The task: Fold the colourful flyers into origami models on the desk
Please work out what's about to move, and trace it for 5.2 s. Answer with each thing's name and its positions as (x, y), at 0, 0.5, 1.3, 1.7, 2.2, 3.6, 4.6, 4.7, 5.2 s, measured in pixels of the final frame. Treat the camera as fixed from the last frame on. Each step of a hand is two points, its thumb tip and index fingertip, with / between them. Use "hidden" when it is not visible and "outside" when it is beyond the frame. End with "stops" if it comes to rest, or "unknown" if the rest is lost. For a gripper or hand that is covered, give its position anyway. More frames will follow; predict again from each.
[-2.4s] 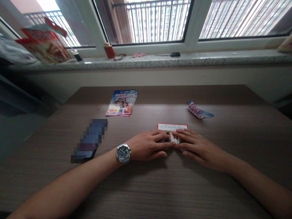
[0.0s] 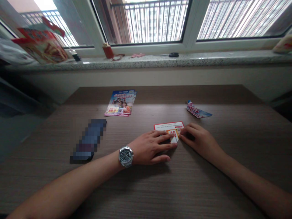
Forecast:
left hand: (170, 160)/(177, 145) (170, 161)/(177, 145) (169, 160)/(177, 145) (168, 156)/(176, 141) (168, 153)/(173, 137) (169, 156)/(176, 143) stops
right hand: (182, 136)/(181, 137) (178, 141)/(180, 143) (186, 129)/(187, 130) (182, 136)/(178, 133) (181, 140)/(173, 136) (182, 131)/(182, 132) (177, 148)/(180, 151) (177, 150)/(180, 153) (176, 154)/(179, 155)

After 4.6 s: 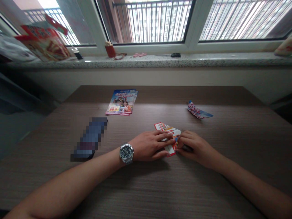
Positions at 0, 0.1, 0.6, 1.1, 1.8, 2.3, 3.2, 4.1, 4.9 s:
partly folded colourful flyer: (169, 137) (169, 137) (169, 137) (169, 136) (166, 129) (166, 129) (173, 138) stops
left hand: (169, 155)/(177, 142) (169, 155)/(177, 142) (169, 155)/(177, 142) (169, 156)/(176, 142) (168, 149)/(173, 136) (167, 149)/(173, 136) (170, 148)/(173, 136) (165, 139)/(165, 129) (165, 140)/(165, 132)
right hand: (178, 148)/(181, 151) (177, 150)/(180, 153) (177, 153)/(179, 154) (182, 141)/(174, 133) (182, 147)/(172, 141) (183, 146)/(174, 140) (181, 139)/(176, 129) stops

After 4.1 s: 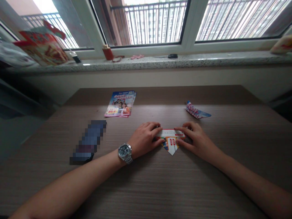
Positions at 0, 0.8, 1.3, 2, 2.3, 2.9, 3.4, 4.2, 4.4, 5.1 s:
left hand: (163, 140)/(164, 130) (164, 141)/(163, 133) (164, 141)/(167, 132) (164, 141)/(168, 134) (166, 144)/(169, 139) (166, 148)/(170, 143) (165, 146)/(172, 141) (167, 153)/(172, 142) (167, 152)/(171, 140) (166, 152)/(172, 139)
right hand: (179, 140)/(175, 130) (178, 140)/(175, 130) (178, 141)/(175, 132) (178, 142)/(172, 132) (178, 144)/(172, 139) (180, 147)/(171, 142) (180, 147)/(171, 138) (180, 148)/(171, 139) (180, 148)/(171, 138) (180, 150)/(171, 141)

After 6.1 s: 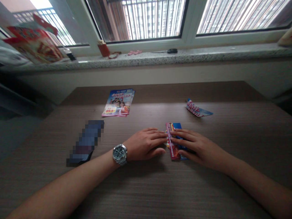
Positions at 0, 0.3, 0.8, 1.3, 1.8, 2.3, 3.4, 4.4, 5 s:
right hand: (181, 151)/(170, 141) (181, 152)/(170, 140) (182, 151)/(171, 141) (182, 151)/(171, 141) (181, 151)/(170, 143) (182, 148)/(172, 140) (176, 136)/(175, 136) (175, 133)/(176, 134) (172, 121)/(173, 123)

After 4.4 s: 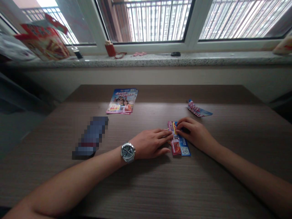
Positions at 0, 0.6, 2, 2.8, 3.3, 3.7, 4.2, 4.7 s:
left hand: (170, 152)/(174, 136) (170, 152)/(174, 136) (167, 142)/(173, 134) stops
right hand: (177, 130)/(178, 132) (175, 120)/(176, 121) (177, 138)/(178, 139) (182, 145)/(180, 145) (177, 133)/(177, 134) (177, 139)/(178, 139) (179, 150)/(178, 150) (181, 141)/(180, 141)

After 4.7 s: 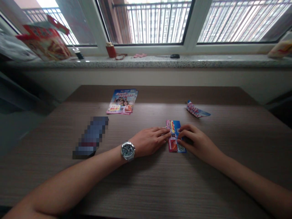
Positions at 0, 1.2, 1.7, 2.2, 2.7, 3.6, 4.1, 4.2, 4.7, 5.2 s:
partly folded colourful flyer: (173, 136) (173, 136) (173, 136) (173, 136) (173, 135) (174, 135) (171, 133) (170, 131) stops
left hand: (166, 142)/(172, 135) (165, 142)/(172, 135) (166, 142)/(172, 135) (166, 142)/(172, 135) (166, 143)/(172, 135) (167, 145)/(173, 134) (170, 151)/(176, 138) (169, 148)/(174, 135) (166, 143)/(169, 130) (166, 143)/(170, 130)
right hand: (179, 140)/(179, 140) (173, 119)/(175, 121) (175, 129)/(176, 129) (178, 144)/(180, 146) (179, 150)/(179, 150) (178, 137)/(171, 129) (179, 137)/(173, 128) (180, 137)/(174, 127) (181, 138)/(175, 129) (180, 139)/(173, 130)

